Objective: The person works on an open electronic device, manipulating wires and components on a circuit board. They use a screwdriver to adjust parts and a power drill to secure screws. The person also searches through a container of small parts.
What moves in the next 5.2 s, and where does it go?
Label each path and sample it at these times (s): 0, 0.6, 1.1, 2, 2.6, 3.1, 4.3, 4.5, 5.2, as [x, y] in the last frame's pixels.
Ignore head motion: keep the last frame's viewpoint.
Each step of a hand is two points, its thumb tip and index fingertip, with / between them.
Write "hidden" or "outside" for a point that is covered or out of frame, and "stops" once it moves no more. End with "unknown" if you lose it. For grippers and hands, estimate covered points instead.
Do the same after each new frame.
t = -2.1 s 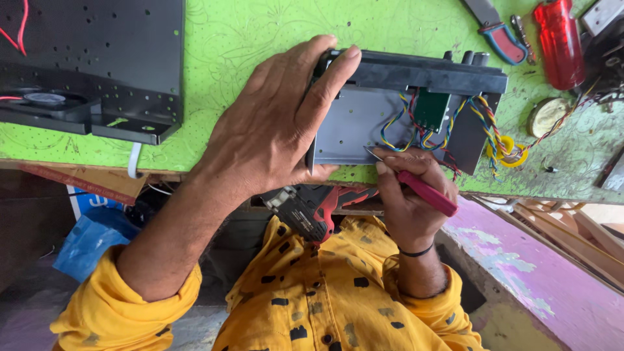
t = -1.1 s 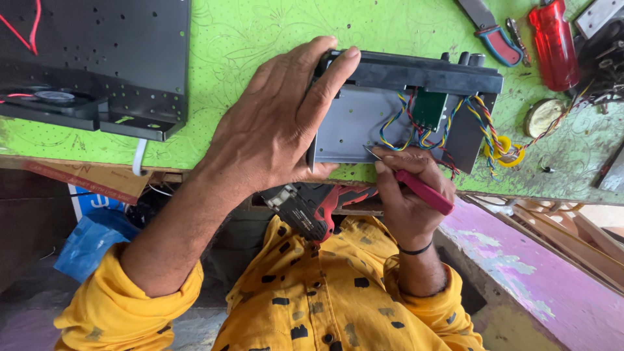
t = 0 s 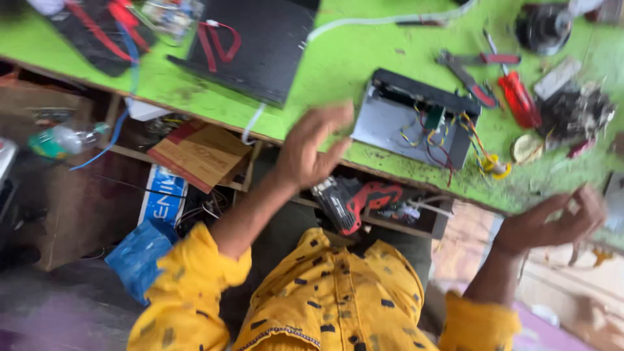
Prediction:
red and black cordless drill: [348, 203] [334, 197] [282, 303] [287, 316] [299, 326] [305, 315] [298, 302] [299, 300] [298, 289]
left hand: [356, 143]/[356, 110] [303, 197]/[291, 173] [296, 271]/[300, 251] [336, 296]/[332, 276] [342, 329]/[338, 299] [338, 329]/[338, 296] [333, 313]/[321, 295] [332, 313]/[327, 289] [334, 295]/[326, 279]
right hand: [572, 192]/[577, 189] [370, 195]/[356, 159] [338, 281]/[335, 231] [335, 275]/[310, 229] [335, 324]/[312, 259] [353, 317]/[326, 285] [377, 272]/[365, 265] [357, 293]/[344, 258] [377, 256]/[355, 226]

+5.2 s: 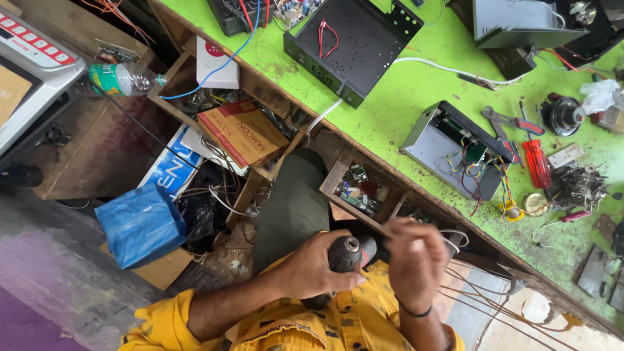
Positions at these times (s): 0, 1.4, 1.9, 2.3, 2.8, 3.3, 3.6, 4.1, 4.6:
red and black cordless drill: [343, 260] [341, 263] [336, 271] [342, 248] [343, 247] [322, 274] [305, 285] [318, 292] [329, 277]
plastic container of small parts: hidden outside outside outside outside outside [594, 209] [387, 210] [385, 209]
small red and tan box: hidden hidden hidden outside outside outside [601, 227] [377, 224] [392, 228]
left hand: [360, 283]/[353, 268] [365, 277]/[379, 237] [339, 239]/[342, 222] [324, 214]/[330, 207] [335, 219]/[337, 212] [310, 238]/[314, 231] [297, 245]/[309, 230] [329, 265]/[346, 223] [346, 257]/[361, 212]
right hand: [414, 252]/[396, 224] [354, 282]/[371, 247] [484, 248]/[485, 215] outside outside outside [571, 274]/[583, 281] [406, 257]/[406, 248] [407, 236]/[404, 236]

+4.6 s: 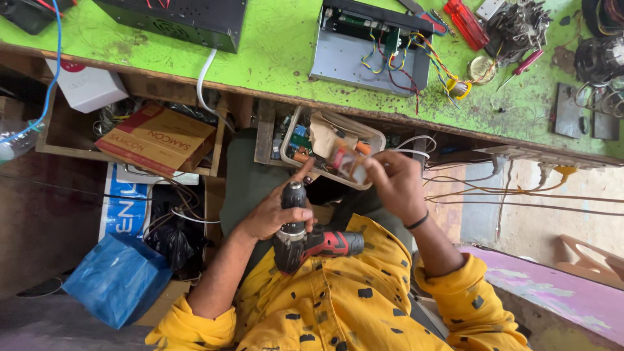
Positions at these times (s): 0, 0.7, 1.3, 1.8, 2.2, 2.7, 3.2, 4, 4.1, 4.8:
red and black cordless drill: [302, 241] [304, 238] [304, 239] [305, 236] [305, 233] [304, 234] [304, 234] [271, 243] [267, 250] [264, 248]
small red and tan box: [348, 162] [479, 240] hidden hidden hidden hidden hidden hidden hidden hidden
brown paper packet: [330, 135] [330, 135] [330, 135] [337, 139] [332, 151] [346, 150] [334, 151] [360, 138] [365, 137] [361, 144]
left hand: [308, 214]/[310, 161] [314, 213]/[319, 164] [322, 216]/[329, 167] [326, 218]/[332, 170] [324, 219]/[333, 174] [326, 222]/[333, 175] [326, 222]/[333, 175] [258, 191]/[259, 195] [251, 200]/[253, 203] [245, 199]/[207, 177]
right hand: [364, 163]/[364, 164] [473, 236]/[454, 217] [462, 175]/[464, 153] [347, 161]/[348, 136] [358, 170]/[357, 162] [365, 165]/[354, 149] [352, 152]/[349, 132] [378, 138]/[382, 145] [383, 136]/[388, 148] [377, 147]/[385, 145]

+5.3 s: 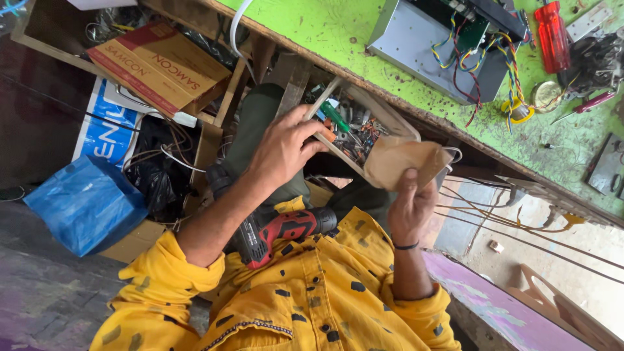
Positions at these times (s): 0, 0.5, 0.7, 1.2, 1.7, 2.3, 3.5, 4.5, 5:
plastic container of small parts: [356, 129] [349, 123] [350, 120] [353, 136] [358, 142] [367, 132] stops
brown paper packet: [404, 163] [414, 141] [387, 152] [382, 196] [362, 210] [351, 240] [336, 230] [363, 189] [377, 139]
left hand: [327, 147]/[327, 126] [316, 147]/[317, 129] [316, 151]/[317, 135] [314, 155]/[315, 143] [307, 144]/[330, 113] [355, 243]/[344, 229] [338, 229]/[343, 228] [342, 175]/[338, 169] [368, 194]/[365, 178]
right hand: [417, 175]/[406, 180] [414, 150]/[409, 158] [403, 161]/[407, 148] [393, 204]/[393, 196] [367, 214]/[364, 209] [380, 246]/[393, 234] [358, 231]/[360, 219] [399, 223]/[399, 202] [350, 208]/[380, 161]

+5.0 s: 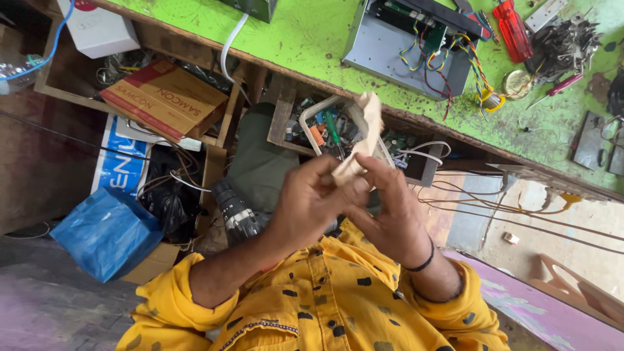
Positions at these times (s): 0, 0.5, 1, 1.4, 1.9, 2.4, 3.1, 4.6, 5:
brown paper packet: [362, 139] [342, 150] [336, 158] [341, 158] [339, 167] [347, 160] [348, 172] [351, 251] [348, 253]
left hand: [357, 189]/[354, 176] [356, 183]/[362, 178] [354, 185]/[337, 187] [349, 189]/[336, 176] [348, 193]/[335, 174] [344, 191]/[337, 176] [335, 189]/[323, 178] [331, 259]/[348, 244] [323, 250]/[334, 238]
right hand: [346, 206]/[367, 159] [355, 188]/[361, 183] [373, 176]/[380, 179] [357, 183]/[363, 174] [354, 192]/[363, 191] [356, 194]/[362, 176] [368, 188]/[378, 189] [380, 262]/[365, 255] [367, 249]/[358, 241]

